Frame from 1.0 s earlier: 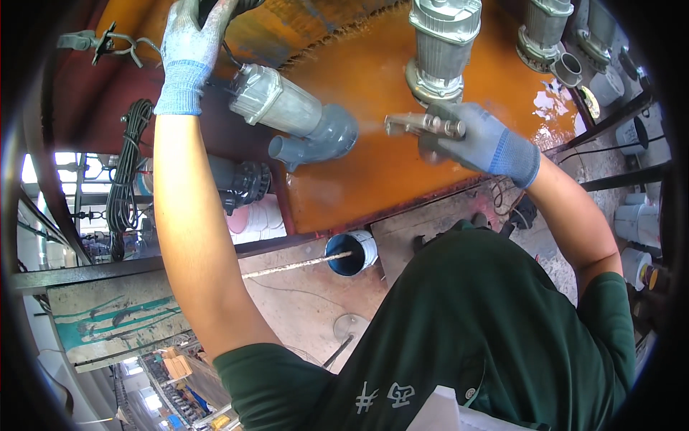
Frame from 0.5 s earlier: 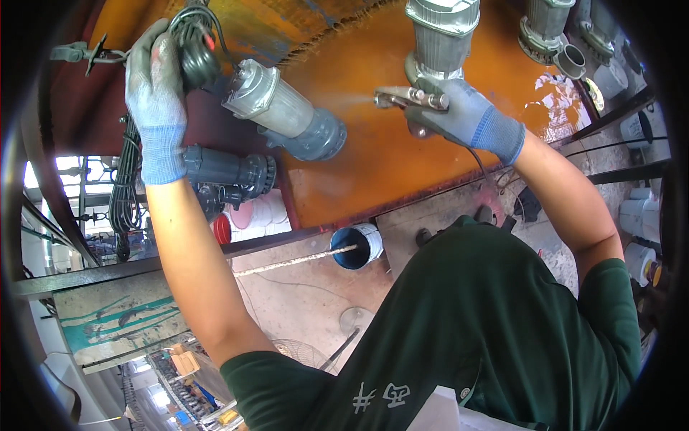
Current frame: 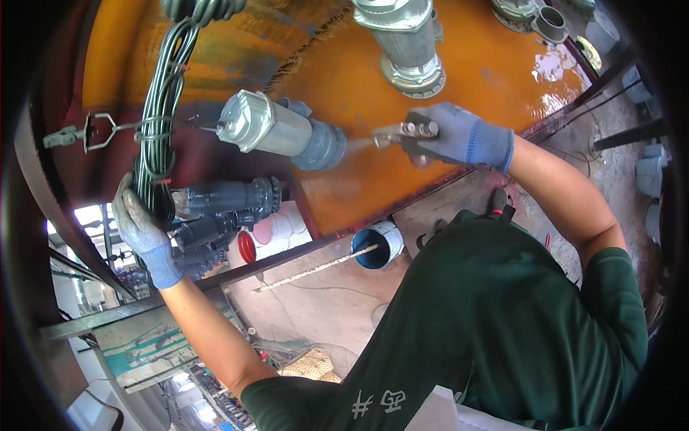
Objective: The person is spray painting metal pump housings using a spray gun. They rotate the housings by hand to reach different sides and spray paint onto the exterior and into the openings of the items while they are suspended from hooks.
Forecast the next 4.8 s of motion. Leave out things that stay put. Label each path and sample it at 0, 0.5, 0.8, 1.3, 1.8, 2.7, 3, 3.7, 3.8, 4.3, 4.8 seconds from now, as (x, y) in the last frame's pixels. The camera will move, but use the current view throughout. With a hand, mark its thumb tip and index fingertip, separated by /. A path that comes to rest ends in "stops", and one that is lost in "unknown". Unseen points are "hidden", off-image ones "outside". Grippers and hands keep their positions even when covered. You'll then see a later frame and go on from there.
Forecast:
metal spray gun: (406, 133) (391, 115) (350, 119) (438, 134) (454, 156) (448, 161) (445, 163) (450, 155) (453, 128) (441, 129) (429, 140)
grey-blue metal pump housing: (280, 129) (283, 124) (277, 126) (273, 134) (297, 131) (298, 122) (303, 124) (299, 120) (295, 121) (284, 124) (280, 135)
coiled black power cable: (155, 194) (163, 122) (167, 126) (164, 135) (164, 115) (162, 112) (168, 112) (165, 158) (161, 166) (154, 179) (151, 180)
left hand: (126, 190)/(127, 175) (135, 181)/(134, 175) (140, 179)/(136, 175) (141, 183)/(123, 175) (147, 121)/(142, 105) (153, 111)/(137, 99) (157, 112)/(142, 101) (150, 172)/(133, 159) (147, 187)/(132, 174) (147, 214)/(135, 204) (145, 221)/(137, 214)
right hand: (407, 143)/(415, 138) (405, 127)/(409, 109) (370, 125)/(369, 103) (440, 149)/(439, 142) (461, 167)/(458, 152) (452, 162)/(454, 160) (450, 168)/(449, 163) (458, 162)/(459, 153) (459, 145)/(459, 136) (449, 138)/(451, 129) (437, 154)/(441, 147)

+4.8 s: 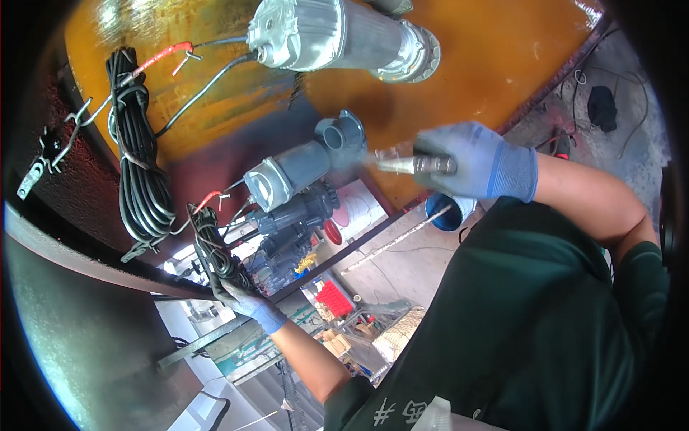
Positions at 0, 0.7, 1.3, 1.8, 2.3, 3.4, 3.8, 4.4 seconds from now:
metal spray gun: (415, 165) (411, 142) (400, 172) (409, 141) (413, 146) (392, 140) (412, 175) (431, 153)
coiled black power cable: (214, 247) (212, 234) (206, 225) (203, 216) (198, 209) (198, 209) (194, 205) (186, 193)
left hand: (220, 278)/(214, 272) (222, 272)/(219, 268) (226, 265)/(218, 264) (223, 256)/(216, 256) (219, 249)/(209, 250) (169, 170)/(169, 165) (174, 177)/(173, 171) (183, 205)/(177, 197)
right hand: (424, 181)/(432, 164) (418, 163)/(425, 142) (412, 195)/(412, 172) (412, 168)/(419, 148) (416, 168)/(426, 153) (392, 170)/(399, 150) (417, 180)/(423, 163) (434, 166)/(445, 155)

